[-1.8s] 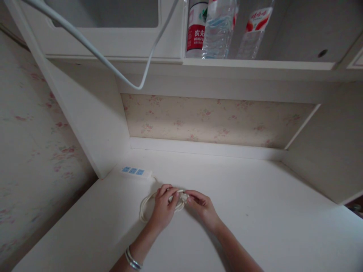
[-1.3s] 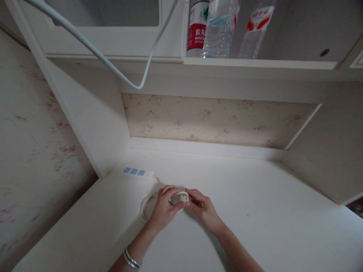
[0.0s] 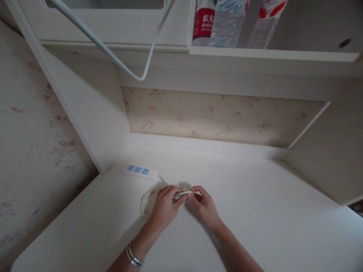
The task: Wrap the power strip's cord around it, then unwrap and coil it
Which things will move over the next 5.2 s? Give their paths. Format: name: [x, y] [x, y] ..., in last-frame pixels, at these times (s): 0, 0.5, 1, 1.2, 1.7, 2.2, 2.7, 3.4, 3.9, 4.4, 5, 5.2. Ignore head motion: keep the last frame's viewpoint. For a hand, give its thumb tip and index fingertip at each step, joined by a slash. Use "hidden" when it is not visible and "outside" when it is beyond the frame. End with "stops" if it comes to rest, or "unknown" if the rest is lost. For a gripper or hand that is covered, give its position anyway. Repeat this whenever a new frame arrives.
left hand: [185, 197]/[183, 195] [183, 197]/[182, 199] [185, 201]/[190, 199] [178, 193]/[182, 192] [175, 190]/[176, 191] [173, 188]/[173, 189] [179, 193]/[178, 194] [183, 199]/[186, 196] [187, 208]/[189, 197] [179, 195]/[182, 194] [173, 188]/[176, 186] [170, 185]/[173, 186]
right hand: [190, 194]/[191, 195] [189, 194]/[190, 194] [191, 192]/[189, 192] [192, 190]/[190, 189] [193, 189]/[192, 184] [192, 192]/[191, 192] [197, 186]/[198, 184] [197, 186]/[199, 184] [199, 185]/[199, 184] [191, 197]/[188, 194] [187, 199]/[186, 198] [185, 201]/[192, 201]

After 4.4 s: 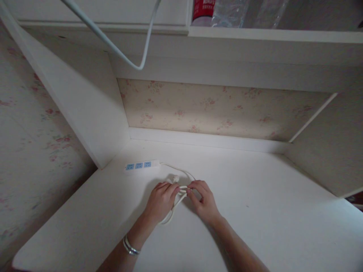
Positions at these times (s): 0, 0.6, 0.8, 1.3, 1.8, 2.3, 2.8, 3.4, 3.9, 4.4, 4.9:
left hand: [178, 190]/[181, 188] [172, 182]/[175, 180] [169, 180]/[172, 181] [174, 184]/[177, 188] [182, 194]/[185, 199] [174, 188]/[174, 197] [176, 187]/[179, 186] [173, 188]/[177, 182] [176, 185]/[181, 182] [177, 187]/[181, 184] [177, 185]/[181, 186]
right hand: [190, 191]/[187, 188] [186, 193]/[185, 192] [184, 196]/[191, 195] [208, 175]/[201, 190] [203, 177]/[197, 184] [201, 178]/[198, 181] [193, 190]/[192, 186] [209, 175]/[203, 179] [218, 171]/[213, 178] [209, 174]/[205, 178] [209, 175]/[203, 170]

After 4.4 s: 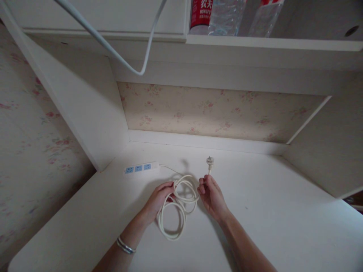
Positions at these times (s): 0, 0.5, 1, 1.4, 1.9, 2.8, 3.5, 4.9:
left hand: [176, 190]/[181, 187] [177, 188]/[180, 188] [179, 192]/[182, 188] [180, 196]/[185, 190] [178, 192]/[184, 190] [175, 190]/[175, 182] [174, 187]/[172, 182] [172, 185]/[174, 192]
right hand: [208, 176]/[204, 180] [208, 177]/[202, 172] [206, 178]/[201, 177] [208, 175]/[201, 176] [191, 186]/[186, 190] [194, 191]/[193, 180] [181, 205]/[180, 208] [202, 179]/[198, 188]

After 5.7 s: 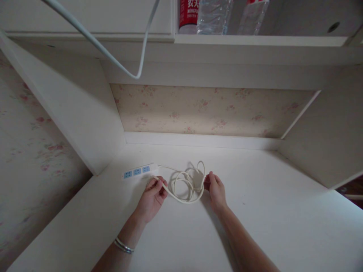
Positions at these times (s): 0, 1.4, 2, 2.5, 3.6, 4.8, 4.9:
left hand: [162, 181]/[161, 182] [163, 181]/[159, 180] [166, 181]/[163, 180] [179, 187]/[181, 190] [177, 190]/[178, 194] [167, 183]/[167, 183] [168, 182]/[168, 183]
right hand: [211, 172]/[206, 179] [195, 182]/[195, 175] [188, 189]/[183, 185] [185, 189]/[178, 191] [229, 167]/[226, 178] [213, 172]/[216, 171] [211, 173]/[215, 171]

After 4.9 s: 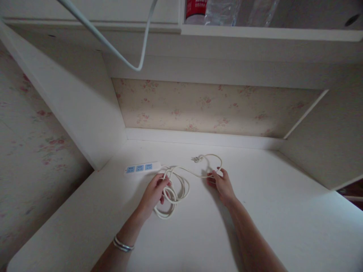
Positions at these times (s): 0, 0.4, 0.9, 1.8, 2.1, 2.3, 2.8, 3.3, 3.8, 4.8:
left hand: [169, 179]/[170, 179] [168, 180]/[169, 183] [170, 182]/[172, 184] [172, 182]/[175, 181] [173, 182]/[177, 183] [173, 182]/[176, 183] [172, 180]/[174, 183] [171, 180]/[174, 185] [169, 178]/[173, 180] [173, 181]/[177, 182]
right hand: [212, 171]/[217, 169] [219, 168]/[221, 166] [230, 168]/[231, 161] [205, 176]/[204, 169] [226, 167]/[216, 167] [223, 167]/[217, 168] [205, 174]/[203, 169] [212, 177]/[210, 167] [206, 178]/[195, 169] [192, 174]/[192, 175]

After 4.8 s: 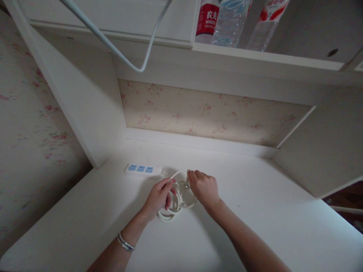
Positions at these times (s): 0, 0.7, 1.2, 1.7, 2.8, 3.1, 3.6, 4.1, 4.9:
white power strip with blue sockets and cord: [143, 169] [145, 170] [147, 171] [147, 171] [147, 172] [147, 172] stops
left hand: [174, 181]/[177, 182] [164, 176]/[168, 176] [163, 175]/[168, 175] [157, 173]/[161, 172] [168, 182]/[168, 182] [169, 181]/[169, 186] [173, 181]/[173, 183] stops
right hand: [191, 176]/[191, 177] [201, 175]/[197, 172] [186, 183]/[178, 176] [210, 175]/[209, 183] [230, 175]/[227, 181] [219, 173]/[216, 181] [177, 196]/[178, 195] [182, 195]/[178, 194] [207, 192]/[198, 194]

